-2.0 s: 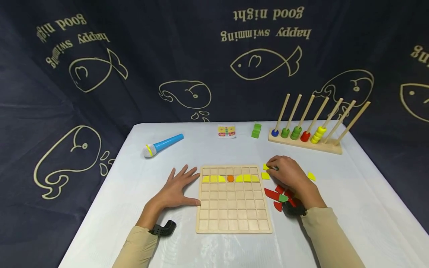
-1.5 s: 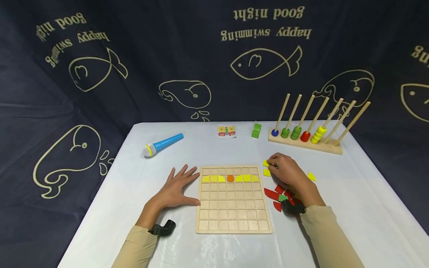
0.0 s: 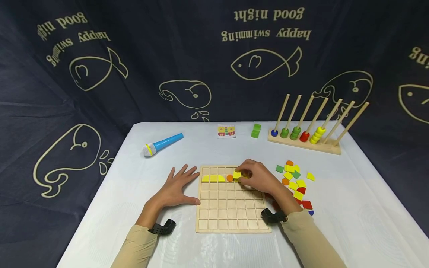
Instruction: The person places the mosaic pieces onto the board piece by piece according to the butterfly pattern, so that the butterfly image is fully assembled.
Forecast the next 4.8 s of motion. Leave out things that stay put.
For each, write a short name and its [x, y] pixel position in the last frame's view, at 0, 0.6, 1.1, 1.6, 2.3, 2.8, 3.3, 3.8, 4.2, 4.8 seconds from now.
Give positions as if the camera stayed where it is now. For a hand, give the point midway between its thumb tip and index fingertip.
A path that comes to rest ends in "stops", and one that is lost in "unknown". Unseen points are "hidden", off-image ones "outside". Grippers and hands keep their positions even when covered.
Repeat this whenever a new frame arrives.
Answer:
yellow square tile: [237, 175] [210, 184] [205, 187] stops
orange round tile: [285, 182] [285, 182] [285, 182] [285, 182] [285, 181] [285, 180] [284, 181] [266, 179] [245, 180] [221, 183]
right hand: [238, 177] [211, 185] [206, 187] [215, 186] [262, 182] [286, 182] [283, 183] [265, 181] [244, 181] [219, 185]

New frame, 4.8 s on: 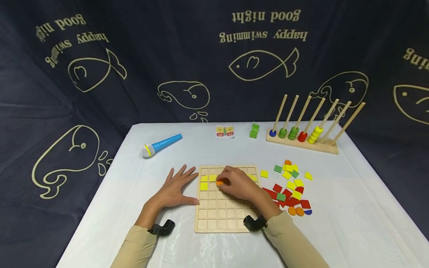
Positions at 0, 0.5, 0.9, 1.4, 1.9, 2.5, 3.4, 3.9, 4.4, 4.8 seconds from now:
yellow square tile: [264, 174] [264, 174] [264, 174] [264, 174] [265, 175] [262, 171] [228, 180] [221, 186] stops
orange round tile: [220, 183] [212, 186] stops
right hand: [218, 185] [210, 188] [217, 184] [245, 176] [264, 176] [263, 173] [229, 181] [223, 186] [223, 186] [240, 176]

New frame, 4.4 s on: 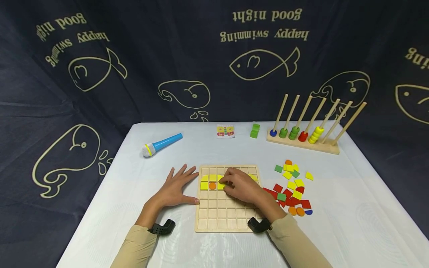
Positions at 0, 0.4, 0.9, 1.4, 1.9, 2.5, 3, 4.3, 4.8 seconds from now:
green square tile: [278, 168] [278, 168] [278, 168] [278, 169] [273, 172] [256, 173] [238, 178] [229, 186] [229, 186]
right hand: [223, 186] [240, 175] [268, 167] [277, 170] [273, 171] [255, 173] [236, 179] [235, 183] [259, 175]

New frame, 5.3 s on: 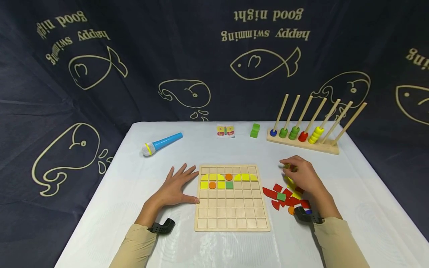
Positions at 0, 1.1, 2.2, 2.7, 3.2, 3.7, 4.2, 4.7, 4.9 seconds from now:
yellow square tile: hidden [289, 166] [252, 175] [240, 184] stops
right hand: [283, 167] [291, 168] [254, 176] [241, 185] [241, 184] [266, 173] [292, 162] stops

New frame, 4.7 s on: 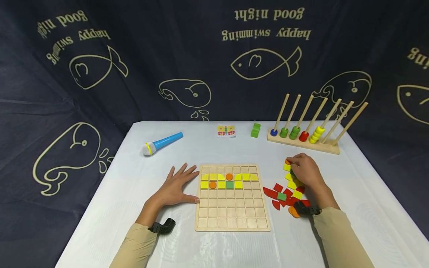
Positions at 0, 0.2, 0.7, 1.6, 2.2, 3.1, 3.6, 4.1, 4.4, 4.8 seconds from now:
orange round tile: [288, 161] [286, 159] [285, 161] [261, 175] [247, 185] stops
yellow square tile: [287, 167] [287, 167] [287, 167] [287, 167] [287, 167] [286, 169] [285, 169] [278, 173] [267, 180] [259, 183]
right hand: [292, 162] [290, 161] [287, 163] [264, 177] [249, 186] [268, 178] [284, 171] [277, 175] [266, 181] [258, 186]

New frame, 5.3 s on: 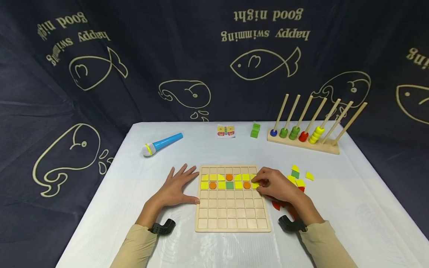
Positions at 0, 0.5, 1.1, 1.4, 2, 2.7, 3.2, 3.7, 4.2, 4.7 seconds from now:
yellow square tile: [292, 179] [292, 179] [292, 179] [290, 177] [283, 179] [277, 180] stops
yellow quarter-circle tile: [295, 168] [295, 168] [295, 168] [295, 168] [295, 168] [295, 168] [295, 168] [295, 168] [295, 168] [286, 169]
right hand: [255, 187] [266, 177] [287, 176] [288, 178] [280, 180] [277, 182] [279, 182] [304, 175] [304, 173] [290, 169]

